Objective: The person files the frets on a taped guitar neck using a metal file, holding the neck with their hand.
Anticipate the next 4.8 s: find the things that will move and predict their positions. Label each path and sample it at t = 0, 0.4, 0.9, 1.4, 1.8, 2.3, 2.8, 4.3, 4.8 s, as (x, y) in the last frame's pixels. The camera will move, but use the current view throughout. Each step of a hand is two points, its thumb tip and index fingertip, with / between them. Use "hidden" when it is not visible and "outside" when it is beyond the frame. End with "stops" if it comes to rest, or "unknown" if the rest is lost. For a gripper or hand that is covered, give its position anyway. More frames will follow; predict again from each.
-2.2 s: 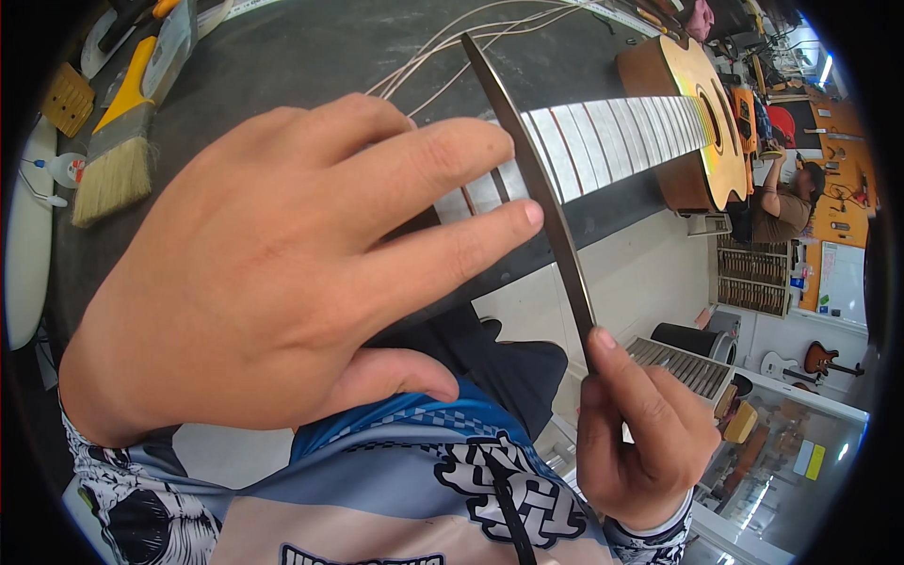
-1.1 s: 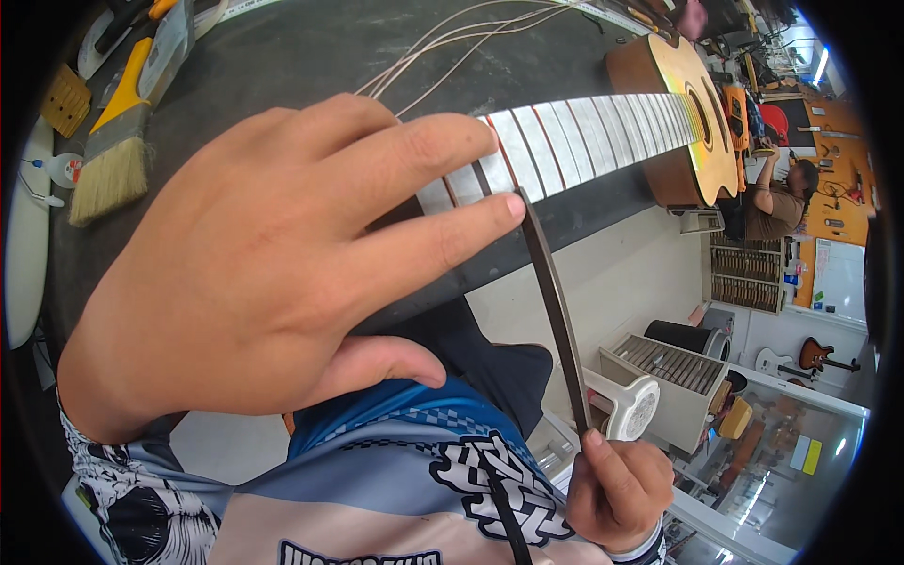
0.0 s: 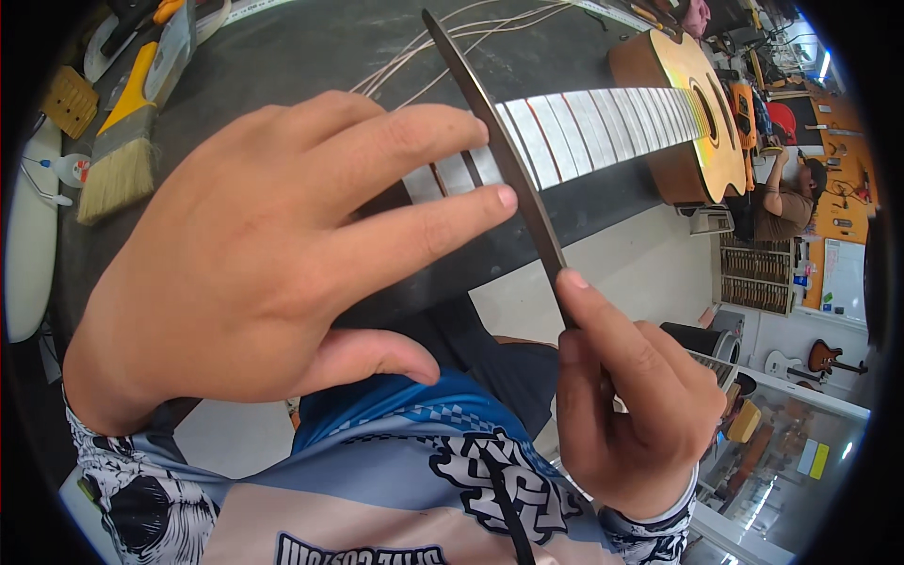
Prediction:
long dark metal file: (520, 184) (562, 311) (545, 283) (504, 198) (523, 261) (532, 318) (515, 268) (522, 299) (528, 299)
left hand: (411, 376)/(473, 200) (430, 390)/(499, 199) (415, 379)/(471, 194) (416, 378)/(465, 188) (424, 386)/(467, 191) (422, 393)/(469, 194) (418, 391)/(463, 194) (420, 387)/(462, 182) (423, 386)/(466, 182)
right hand: (587, 362)/(572, 290) (593, 449)/(589, 417) (596, 437)/(592, 394) (581, 386)/(574, 314) (587, 429)/(579, 378) (584, 456)/(583, 422) (584, 428)/(582, 383) (584, 442)/(581, 406) (585, 448)/(583, 412)

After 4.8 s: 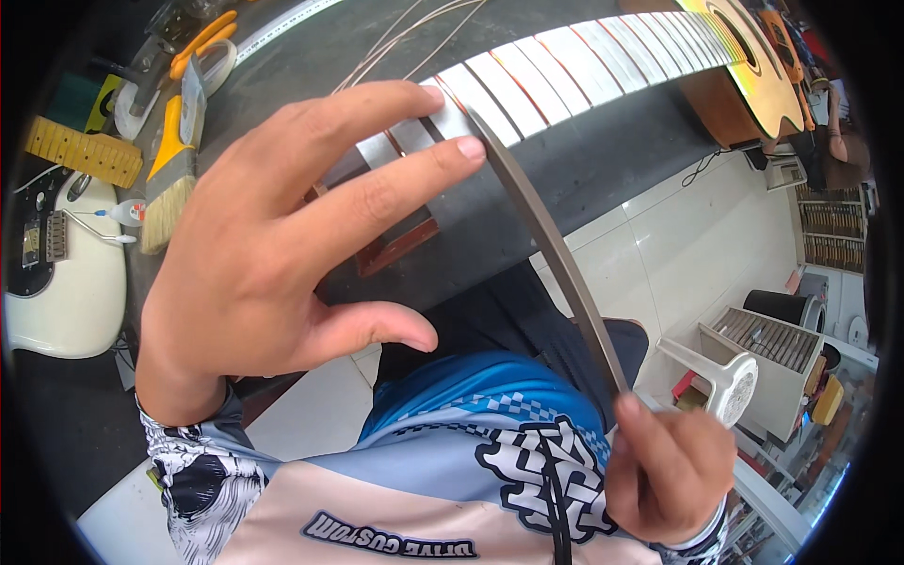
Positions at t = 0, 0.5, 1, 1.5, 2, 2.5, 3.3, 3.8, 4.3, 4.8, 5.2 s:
long dark metal file: (562, 266) (602, 269) (581, 280) (480, 115) (568, 229) (590, 256) (595, 224) (584, 257) (563, 233) (513, 155) (554, 208)
left hand: (434, 359)/(446, 153) (430, 348)/(444, 153) (427, 344)/(451, 159) (430, 340)/(458, 155) (429, 340)/(454, 155) (430, 341)/(453, 150) (423, 319)/(451, 148) (407, 327)/(445, 151) (421, 326)/(460, 150) (434, 329)/(458, 155) (432, 328)/(456, 152)
right hand: (638, 432)/(624, 390) (650, 440)/(647, 406) (643, 440)/(634, 402) (599, 260)/(544, 188) (632, 404)/(615, 346) (641, 424)/(625, 385) (648, 403)/(640, 364) (638, 428)/(628, 398) (635, 406)/(620, 366) (615, 318)/(577, 252) (631, 396)/(614, 345)

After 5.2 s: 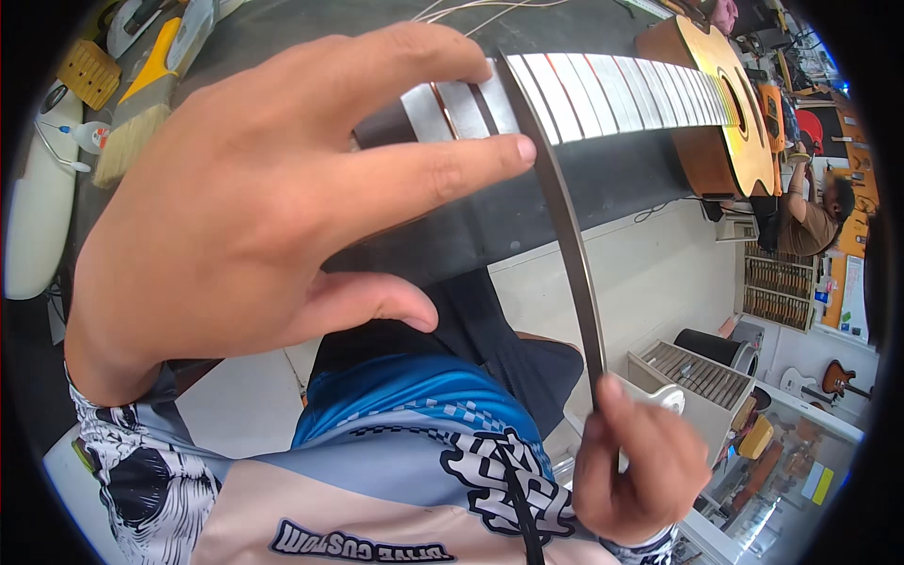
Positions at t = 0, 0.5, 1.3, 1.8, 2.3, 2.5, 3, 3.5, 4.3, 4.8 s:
long dark metal file: (565, 226) (579, 253) (583, 290) (573, 130) (600, 264) (572, 263) (573, 285) (539, 113) (538, 156) (528, 134)
left hand: (441, 329)/(512, 146) (439, 327)/(517, 147) (428, 329)/(517, 145) (430, 327)/(518, 142) (393, 304)/(500, 131) (407, 302)/(514, 140) (407, 319)/(506, 136) (438, 322)/(520, 141) (423, 340)/(478, 140) (419, 332)/(466, 138)
right hand: (607, 415)/(610, 367) (618, 428)/(616, 391) (611, 451)/(613, 420) (634, 292)/(633, 224) (610, 432)/(623, 400) (607, 441)/(610, 412) (609, 450)/(613, 420) (615, 273)/(597, 204) (614, 338)/(597, 283) (610, 321)/(600, 260)

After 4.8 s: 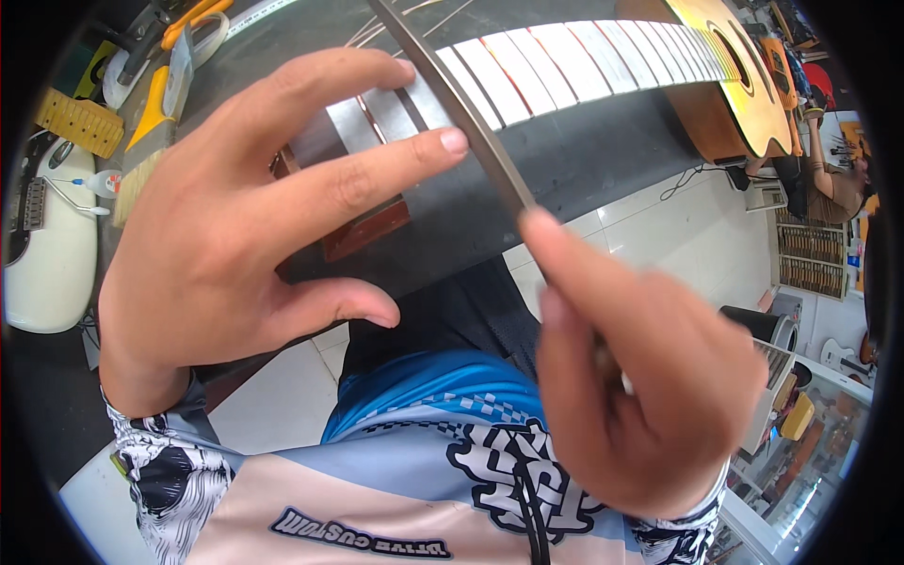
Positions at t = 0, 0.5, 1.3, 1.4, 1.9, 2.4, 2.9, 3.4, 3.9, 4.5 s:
long dark metal file: (470, 127) (620, 303) (520, 291) (531, 299) (505, 204) (508, 281) (455, 185) (514, 323) (470, 202) (466, 165)
left hand: (394, 330)/(414, 143) (388, 324)/(417, 138) (405, 362)/(435, 172) (412, 370)/(443, 180) (427, 383)/(460, 162) (400, 369)/(419, 156) (397, 355)/(414, 145) (407, 349)/(412, 166) (408, 353)/(412, 156) (408, 362)/(413, 155)
right hand: (591, 305)/(559, 242) (635, 473)/(641, 451) (598, 458)/(601, 418) (607, 462)/(611, 425) (608, 391)/(603, 321) (604, 444)/(607, 399) (555, 372)/(543, 300) (576, 459)/(577, 417) (559, 388)/(543, 312) (543, 353)/(528, 255)

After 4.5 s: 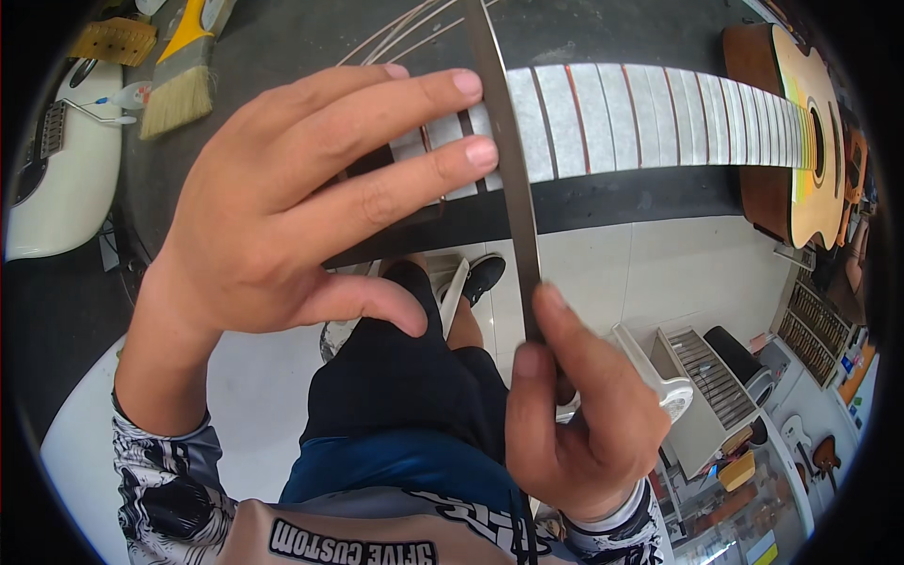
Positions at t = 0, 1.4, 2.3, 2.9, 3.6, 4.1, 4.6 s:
long dark metal file: (513, 162) (524, 166) (539, 220) (529, 179) (529, 162) (522, 174) (551, 275)
left hand: (410, 339)/(461, 150) (414, 336)/(463, 146) (411, 327)/(473, 145) (407, 322)/(487, 166) (419, 314)/(463, 123) (419, 317)/(463, 125) (434, 311)/(479, 144)
right hand: (526, 353)/(541, 281) (538, 337)/(546, 274) (549, 391)/(562, 355) (555, 339)/(562, 283) (550, 318)/(560, 257) (548, 325)/(556, 267) (552, 424)/(565, 397)

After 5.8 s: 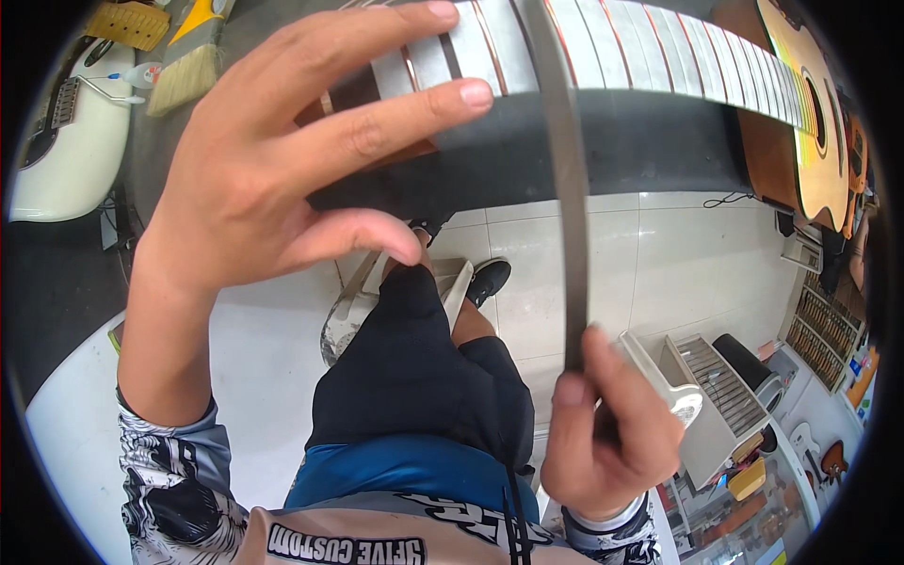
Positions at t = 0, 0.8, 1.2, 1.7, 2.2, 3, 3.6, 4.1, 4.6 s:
long dark metal file: (569, 177) (499, 68) (515, 184) (489, 38) (536, 256) (535, 273) (507, 175) (471, 45) (517, 285)
left hand: (407, 264)/(451, 92) (410, 265)/(448, 88) (446, 260)/(477, 89) (405, 268)/(448, 95) (412, 266)/(457, 105) (413, 288)/(461, 120) (411, 296)/(456, 122) (407, 291)/(446, 104) (412, 301)/(454, 114)
right hand: (575, 375)/(588, 322) (528, 210)/(527, 134) (542, 381)/(550, 333) (521, 174)/(512, 96) (552, 423)/(552, 390) (547, 430)/(559, 395) (543, 373)/(556, 315) (529, 242)/(525, 145) (547, 435)/(555, 399)

